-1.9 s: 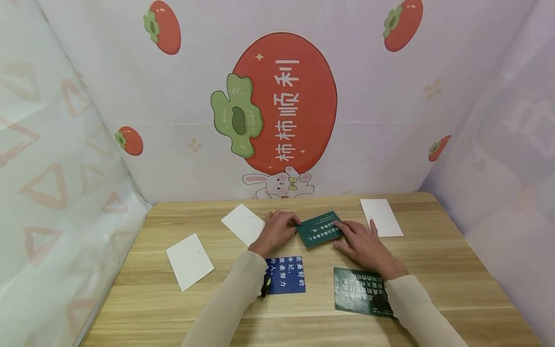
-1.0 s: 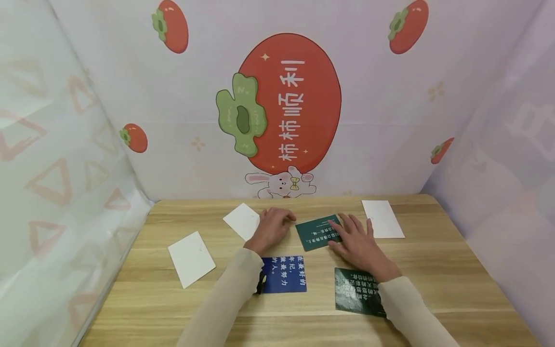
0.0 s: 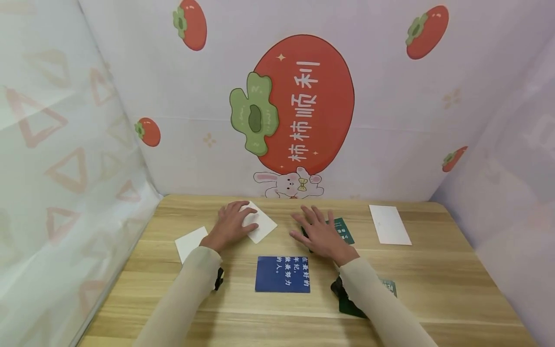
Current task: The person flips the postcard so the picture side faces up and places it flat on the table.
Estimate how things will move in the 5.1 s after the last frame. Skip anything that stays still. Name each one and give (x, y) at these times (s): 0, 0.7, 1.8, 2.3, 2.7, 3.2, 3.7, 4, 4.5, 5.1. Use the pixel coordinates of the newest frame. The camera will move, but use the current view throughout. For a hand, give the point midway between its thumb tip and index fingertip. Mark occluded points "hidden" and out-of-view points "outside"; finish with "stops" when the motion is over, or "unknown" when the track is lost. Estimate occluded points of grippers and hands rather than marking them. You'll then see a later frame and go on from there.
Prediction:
left hand: (256, 220) (241, 217) (239, 215) (237, 214) (235, 213) (235, 212) (235, 211) (236, 214) (234, 210) (233, 210)
right hand: (292, 225) (266, 224) (259, 226) (258, 225) (263, 216) (265, 212) (265, 218) (267, 221) (267, 226) (261, 233)

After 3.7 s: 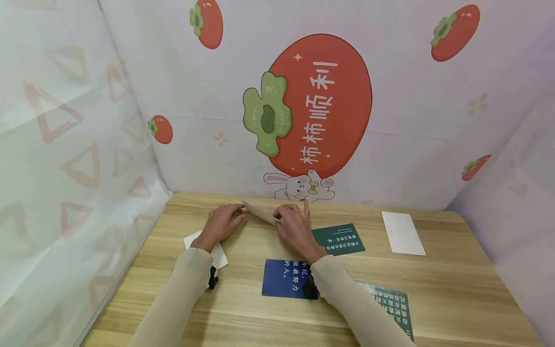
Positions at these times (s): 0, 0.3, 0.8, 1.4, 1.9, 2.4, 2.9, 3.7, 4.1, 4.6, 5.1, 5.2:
green postcard with white back: (261, 213) (261, 216) (260, 219) (259, 220) (259, 222) stops
left hand: (244, 212) (245, 214) (243, 211) (242, 210) (241, 213) (240, 214) (241, 215) (227, 224) (211, 228) (198, 232) (189, 235) (188, 236)
right hand: (274, 220) (276, 224) (276, 229) (270, 235) (269, 236) (268, 237) (268, 238) (256, 245) (246, 251) (232, 255) (217, 258) (216, 259)

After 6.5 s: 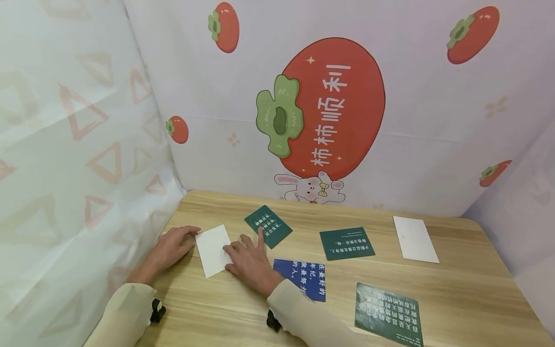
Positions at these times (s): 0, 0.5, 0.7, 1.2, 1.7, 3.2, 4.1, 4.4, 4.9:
blue postcard with white back: (215, 251) (214, 251) (214, 249) (215, 249) (215, 243) stops
left hand: (195, 237) (194, 234) (195, 235) (195, 234) (195, 229) (196, 223) (196, 224) (196, 225) (195, 229)
right hand: (223, 258) (223, 258) (223, 260) (224, 260) (226, 254) (233, 247) (235, 238) stops

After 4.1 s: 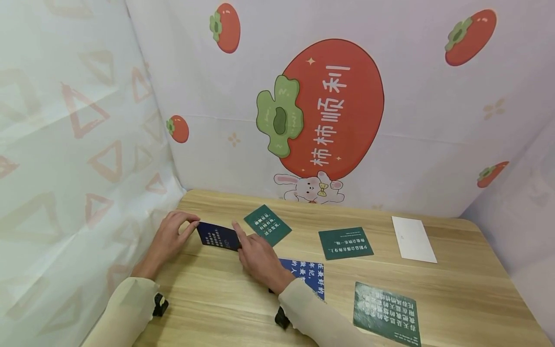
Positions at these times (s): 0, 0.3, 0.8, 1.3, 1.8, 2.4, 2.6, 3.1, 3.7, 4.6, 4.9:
blue postcard with white back: (219, 236) (219, 237) (218, 240) (217, 241) (218, 245) (218, 248) stops
left hand: (195, 223) (195, 224) (195, 227) (196, 229) (197, 231) (201, 233) (201, 234) (203, 237) (211, 236) (244, 239) (257, 240)
right hand: (235, 237) (235, 239) (236, 240) (235, 243) (232, 247) (232, 254) (231, 256) (233, 259) (244, 252) (274, 244) (286, 243)

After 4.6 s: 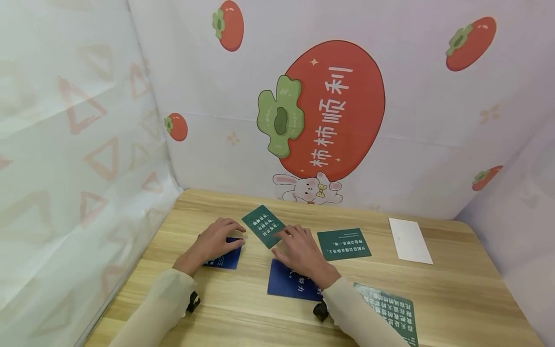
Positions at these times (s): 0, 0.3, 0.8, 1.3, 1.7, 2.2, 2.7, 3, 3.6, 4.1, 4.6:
left hand: (243, 239) (256, 240) (275, 242) (293, 245) (310, 247) (329, 251) (350, 254) (361, 257) (373, 253) (385, 243) (395, 233)
right hand: (273, 245) (285, 244) (303, 242) (324, 240) (343, 240) (363, 241) (382, 242) (394, 240) (413, 241) (422, 244) (430, 244)

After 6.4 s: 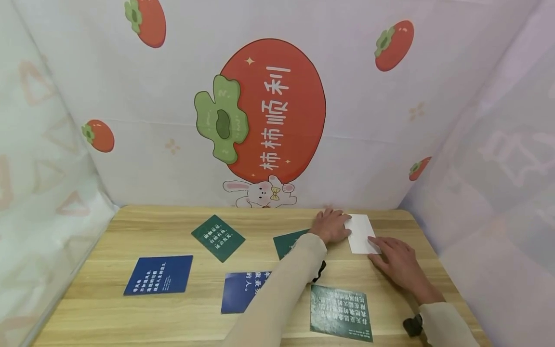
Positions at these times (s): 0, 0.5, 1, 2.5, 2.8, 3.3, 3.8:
blue postcard with white back: (361, 234) (361, 235) (364, 234) (368, 229) (374, 225) (369, 225) (366, 234)
left hand: (352, 225) (351, 224) (350, 220) (345, 211) (344, 213) (348, 220) (344, 225)
right hand: (371, 248) (371, 250) (374, 246) (382, 253) (384, 250) (392, 245) (392, 247)

